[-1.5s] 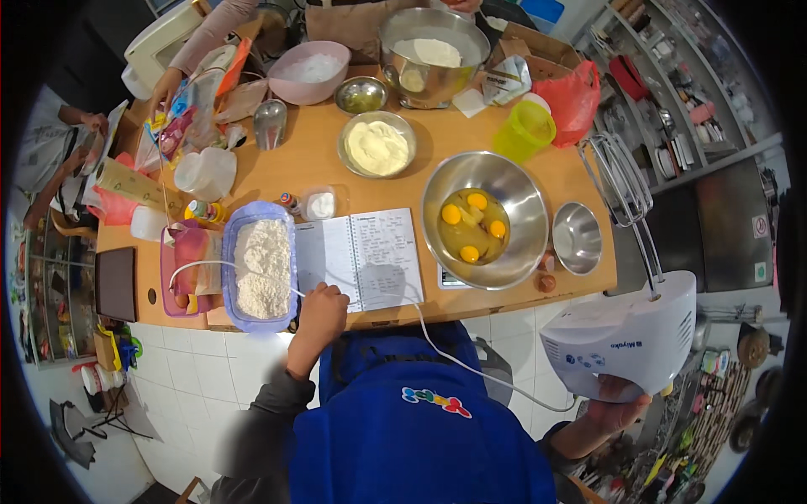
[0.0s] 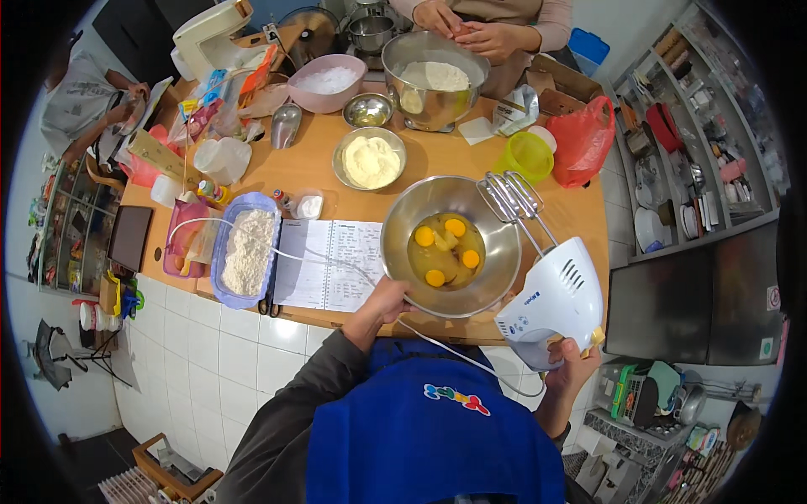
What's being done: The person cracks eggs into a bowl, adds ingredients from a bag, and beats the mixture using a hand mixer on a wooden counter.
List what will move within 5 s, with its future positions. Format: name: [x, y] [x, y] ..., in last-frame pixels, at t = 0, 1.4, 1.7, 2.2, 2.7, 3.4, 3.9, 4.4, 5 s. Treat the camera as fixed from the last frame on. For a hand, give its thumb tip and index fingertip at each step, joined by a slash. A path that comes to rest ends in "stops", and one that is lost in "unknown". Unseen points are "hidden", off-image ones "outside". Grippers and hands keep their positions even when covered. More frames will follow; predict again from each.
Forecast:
white electric hand mixer: [556, 302] [556, 306] [556, 305] [568, 315] [575, 310] [568, 309] [566, 312] [563, 312] [521, 326]
large steel mixing bowl with eggs: [450, 246] [355, 253] [353, 253] [353, 253] [353, 253] [352, 255] [377, 253] [431, 251] [421, 277]
white digital kitchen scale: [425, 281] [425, 281] [444, 263] [446, 243] [497, 238] [512, 242] stops
left hand: [413, 287]/[418, 275] [319, 298]/[303, 291] [447, 293]/[450, 267] [468, 272]/[472, 244] [507, 266]/[519, 247] [299, 255]/[286, 248] [329, 282]/[331, 276] [382, 279]/[384, 273] [377, 305]/[378, 297]
right hand: [564, 339]/[575, 323] [565, 348]/[574, 326] [572, 343]/[577, 326] [576, 358]/[585, 336] [585, 357]/[593, 334] [581, 357]/[588, 330] [581, 358]/[588, 332] [576, 360]/[581, 330] [520, 369]/[538, 348]

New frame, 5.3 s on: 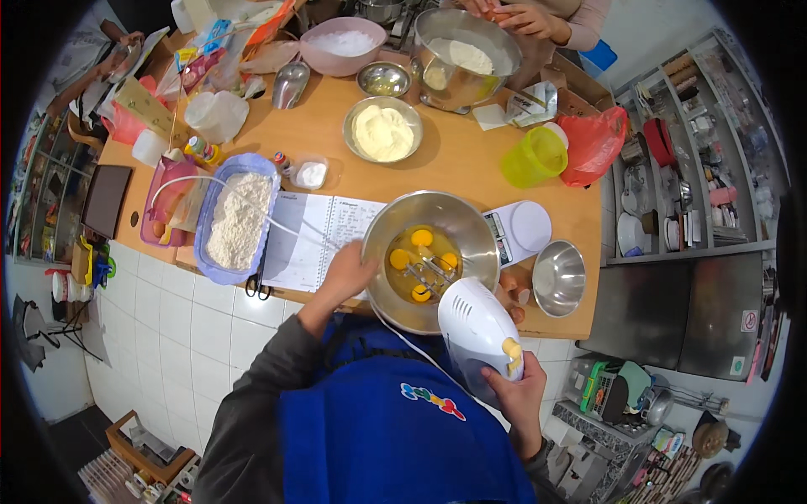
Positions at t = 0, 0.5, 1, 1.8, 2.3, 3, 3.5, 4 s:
white electric hand mixer: [482, 335] [474, 333] [468, 324] [459, 332] [470, 330] [462, 324] [462, 328] [460, 330]
left hand: [377, 257]/[371, 246] [371, 247]/[372, 239] [368, 252]/[365, 240] [372, 242]/[371, 234] [372, 242]/[371, 235] [342, 276]/[336, 259] [364, 254]/[347, 226] [365, 255]/[354, 223]
right hand: [482, 371]/[500, 356] [473, 370]/[497, 352] [470, 353]/[495, 327] [470, 357]/[487, 347] [477, 351]/[496, 342] [472, 345]/[489, 334] [470, 348]/[485, 338] [469, 352]/[484, 347]

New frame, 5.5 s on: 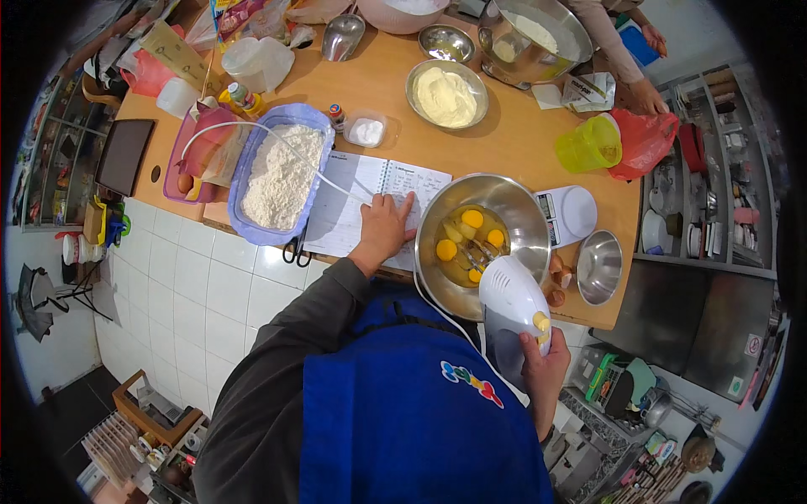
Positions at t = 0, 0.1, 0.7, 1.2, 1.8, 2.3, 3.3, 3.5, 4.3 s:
white electric hand mixer: [514, 311] [514, 311] [515, 312] [512, 312] [512, 307] [520, 303] [524, 303] [522, 301] [520, 275]
left hand: [413, 232]/[410, 195] [413, 233]/[411, 195] [412, 231]/[406, 195] [412, 236]/[409, 200] [434, 213]/[425, 207] [439, 199]/[436, 206] stops
right hand: [523, 333]/[532, 329] [523, 332]/[532, 328] [524, 332]/[532, 330] [521, 336]/[530, 331] [522, 330]/[532, 328] [541, 320]/[547, 314] [545, 315]/[550, 312] [543, 313]/[548, 307] [541, 284]/[546, 276]

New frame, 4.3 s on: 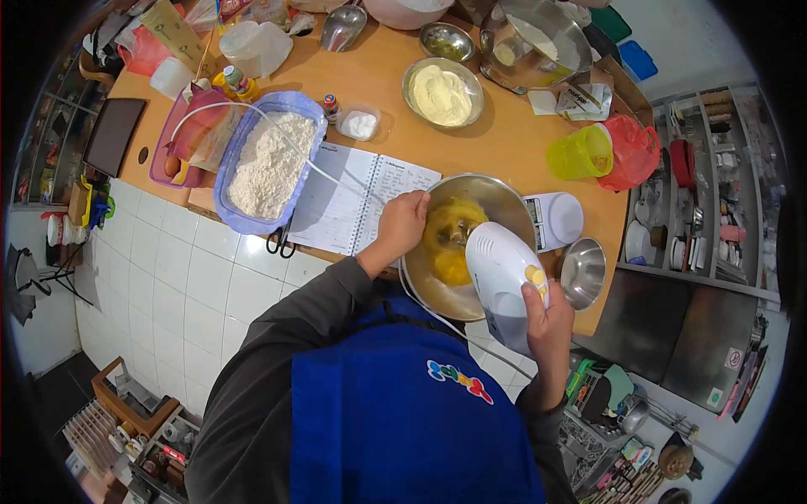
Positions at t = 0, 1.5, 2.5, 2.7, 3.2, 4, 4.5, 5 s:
white electric hand mixer: [506, 277] [502, 296] [519, 307] [515, 313] [505, 297] [519, 306] [501, 299] [520, 284]
right hand: [527, 287]/[532, 279] [523, 307]/[529, 303] [540, 313]/[546, 306] [534, 321]/[538, 320] [523, 308]/[532, 300] [540, 311]/[544, 312] [522, 306]/[527, 305] [542, 288]/[549, 278]

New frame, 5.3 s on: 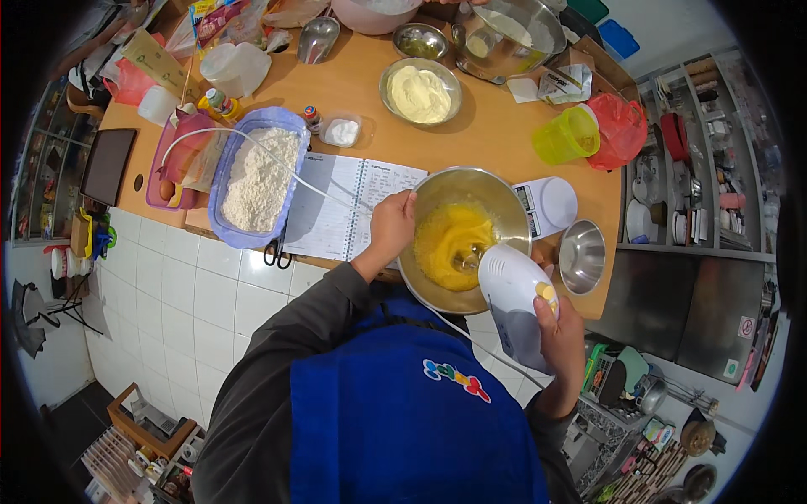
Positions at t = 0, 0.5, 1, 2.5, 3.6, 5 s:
white electric hand mixer: [518, 297] [493, 285] [513, 270] [511, 301] [505, 273] [495, 288]
right hand: [537, 301]/[542, 297] [512, 292]/[519, 298] [538, 267]/[538, 272] [532, 303]/[538, 305] [529, 274]/[531, 274] [515, 293]/[524, 292]

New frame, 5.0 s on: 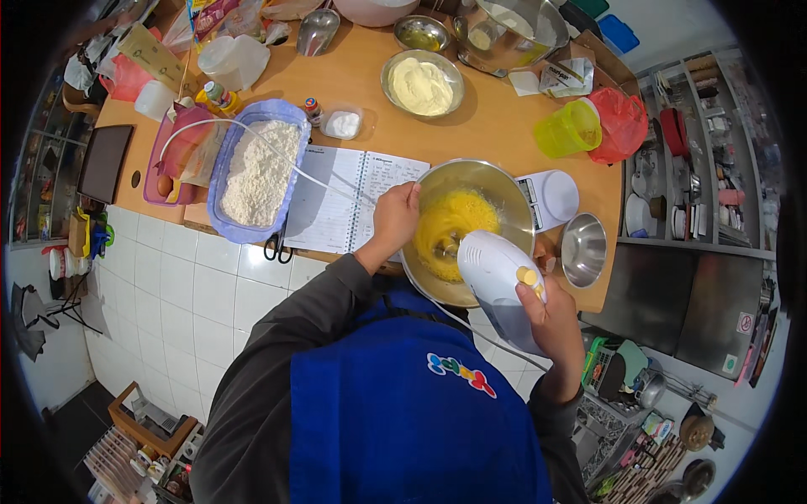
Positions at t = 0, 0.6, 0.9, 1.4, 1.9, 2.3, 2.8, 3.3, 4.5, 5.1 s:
white electric hand mixer: [501, 282] [523, 281] [523, 268] [510, 253] [525, 267] [526, 282] [519, 294] [519, 280] [503, 254] [500, 277]
right hand: [521, 287]/[529, 286] [546, 280]/[551, 278] [546, 262]/[551, 271] [533, 247]/[538, 260] [548, 262]/[551, 275] [549, 281]/[552, 276] [539, 297]/[547, 289] [542, 280]/[547, 275] [524, 255]/[527, 261] [520, 280]/[526, 283]

